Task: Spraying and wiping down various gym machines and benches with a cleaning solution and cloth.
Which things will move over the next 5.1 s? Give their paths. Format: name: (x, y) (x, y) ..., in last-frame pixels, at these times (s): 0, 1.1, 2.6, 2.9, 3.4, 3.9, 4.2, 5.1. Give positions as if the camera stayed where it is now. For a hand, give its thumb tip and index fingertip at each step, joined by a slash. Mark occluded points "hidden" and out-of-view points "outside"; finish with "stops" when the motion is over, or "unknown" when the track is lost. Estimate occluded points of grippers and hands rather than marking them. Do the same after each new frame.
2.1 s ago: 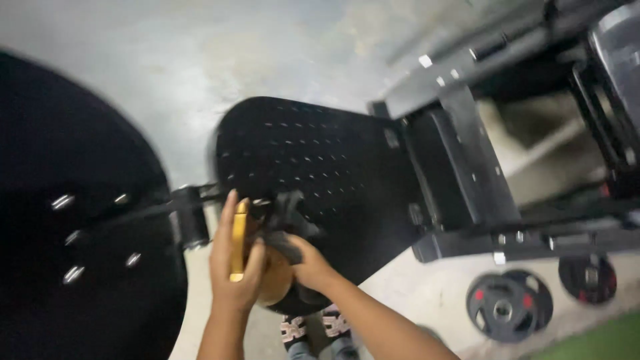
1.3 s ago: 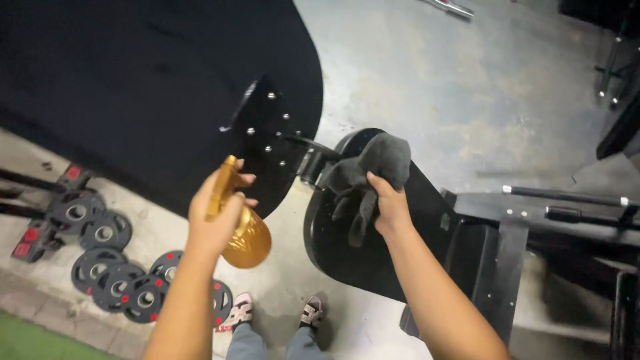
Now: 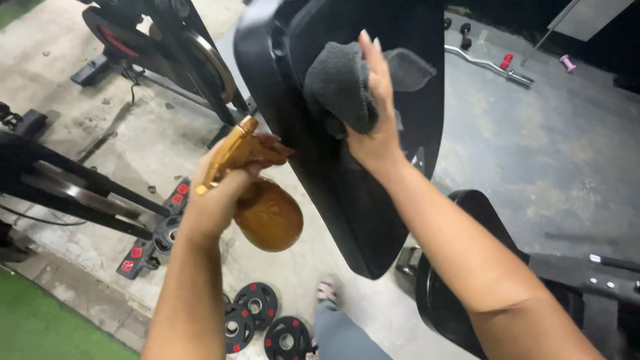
gold spray bottle: (260, 194) outside outside outside outside outside outside outside
dark gray cleaning cloth: (352, 88) outside outside (244, 62) outside outside outside outside
left hand: (251, 172)/(264, 135) outside outside outside outside outside outside outside
right hand: (336, 97)/(351, 65) outside outside (271, 64)/(280, 51) outside outside outside outside

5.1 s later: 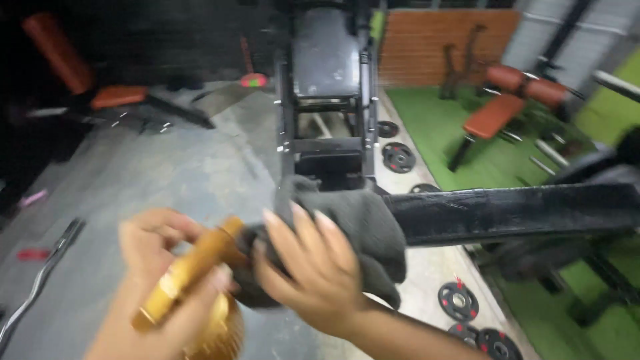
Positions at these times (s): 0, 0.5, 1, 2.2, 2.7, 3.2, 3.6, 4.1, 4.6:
gold spray bottle: (205, 310) (232, 281) (266, 292) (356, 306) (331, 303) (313, 304) (298, 303) (253, 300) (233, 292)
dark gray cleaning cloth: (335, 238) (408, 222) (436, 225) (429, 243) (597, 237) (332, 260) (522, 262) (346, 255) (320, 257)
left hand: (216, 276)/(179, 236) (257, 267)/(246, 225) (288, 280)/(275, 247) (374, 297)/(370, 265) (341, 289)/(344, 263) (317, 290)/(317, 271) (306, 286)/(306, 262) (268, 282)/(271, 264) (241, 274)/(246, 264)
right hand: (271, 265)/(263, 249) (393, 217)/(417, 226) (431, 214)/(457, 220) (456, 242)/(448, 226) (599, 227)/(594, 212) (385, 244)/(365, 228) (513, 252)/(503, 216) (352, 244)/(337, 221) (303, 246)/(312, 244)

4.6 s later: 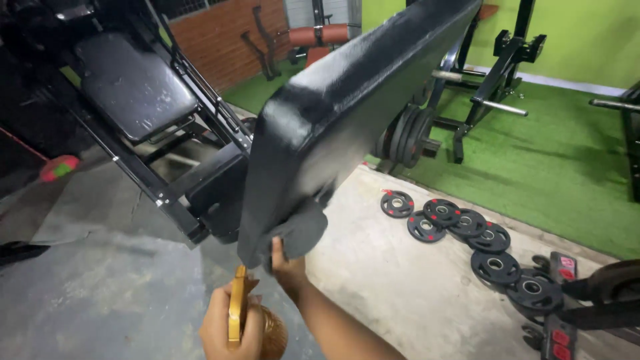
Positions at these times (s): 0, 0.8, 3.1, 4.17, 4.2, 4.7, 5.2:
gold spray bottle: (256, 322) (279, 293) (267, 257) (176, 334) (164, 338) (73, 328) (153, 260)
dark gray cleaning cloth: (298, 232) (305, 230) (295, 229) (260, 222) (261, 221) (262, 52) (279, 195)
left hand: (249, 297)/(246, 283) (280, 285)/(272, 272) (267, 258)/(263, 253) (184, 310)/(180, 304) (173, 312)/(170, 307) (103, 273)/(112, 255) (175, 218)/(175, 200)
right hand: (276, 234)/(280, 228) (303, 224)/(285, 223) (307, 203)/(283, 205) (302, 205)/(284, 189) (305, 197)/(286, 181) (235, 82)/(298, 21) (255, 212)/(248, 182)

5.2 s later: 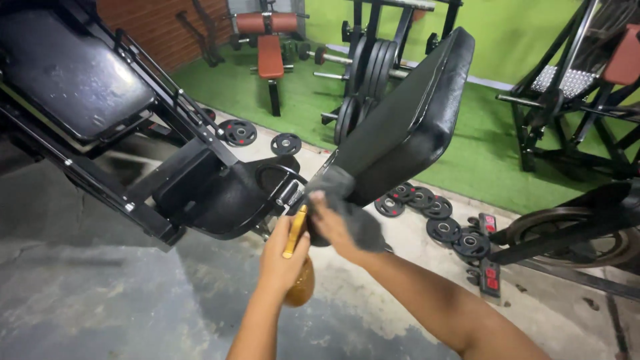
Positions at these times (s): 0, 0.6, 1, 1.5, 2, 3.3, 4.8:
gold spray bottle: (298, 265) (273, 260) (249, 277) (267, 277) (296, 263) (310, 265) (17, 231)
dark gray cleaning cloth: (342, 208) (408, 145) (313, 221) (357, 192) (403, 145) (399, 145) (81, 215)
left hand: (307, 235)/(298, 222) (282, 233)/(273, 226) (264, 250)/(253, 244) (274, 249)/(267, 241) (294, 234)/(288, 224) (304, 235)/(297, 227) (19, 208)/(12, 214)
right hand: (323, 221)/(317, 200) (383, 183)/(374, 151) (290, 225)/(294, 207) (349, 213)/(342, 199) (369, 193)/(363, 173) (373, 185)/(360, 172) (65, 215)/(67, 217)

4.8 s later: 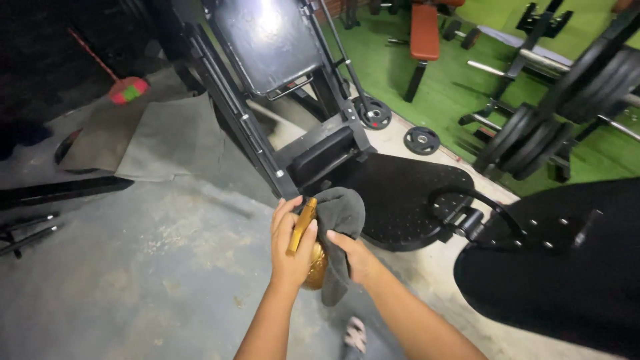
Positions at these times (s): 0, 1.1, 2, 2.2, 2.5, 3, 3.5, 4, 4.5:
gold spray bottle: (311, 252) (220, 133) (149, 45) (166, 34) (173, 36) (181, 64) (198, 56) (202, 61) (190, 58)
dark gray cleaning cloth: (340, 232) (249, 108) (209, 86) (209, 84) (212, 73) (224, 85) (243, 77) (218, 33) (205, 32)
left hand: (314, 224)/(306, 228) (221, 119)/(225, 107) (141, 33)/(144, 22) (167, 25)/(161, 14) (177, 32)/(170, 17) (189, 55)/(183, 42) (201, 43)/(198, 45) (203, 46)/(200, 48) (192, 51)/(171, 44)
right hand: (332, 231)/(318, 225) (249, 93)/(238, 99) (210, 76)/(204, 84) (216, 67)/(206, 72) (211, 64)/(205, 71) (227, 75)/(229, 81) (243, 68)/(246, 75) (214, 30)/(217, 30) (185, 36)/(183, 32)

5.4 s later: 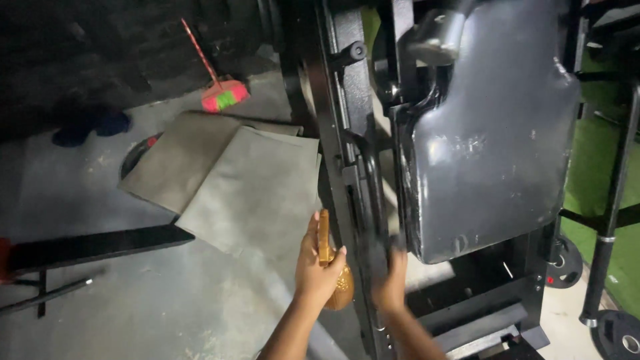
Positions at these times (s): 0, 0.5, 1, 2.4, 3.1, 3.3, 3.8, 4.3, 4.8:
gold spray bottle: (335, 272) (301, 266) (301, 249) (348, 313) outside outside outside outside outside
dark gray cleaning cloth: (382, 255) (378, 153) (370, 165) (373, 248) (436, 317) (408, 307) (393, 341) outside (395, 358)
left hand: (345, 250)/(314, 215) (305, 246)/(284, 209) (315, 229)/(298, 191) (355, 295)/(336, 256) (351, 345)/(339, 295) (367, 353)/(354, 311) outside/(356, 331) outside/(358, 341) outside/(361, 336)
right hand: (382, 273)/(389, 246) (333, 142)/(340, 136) (354, 188)/(361, 166) (373, 277)/(385, 244) (438, 332)/(463, 307) (407, 330)/(424, 300) outside/(406, 344) (410, 359)/(413, 350) outside/(410, 347)

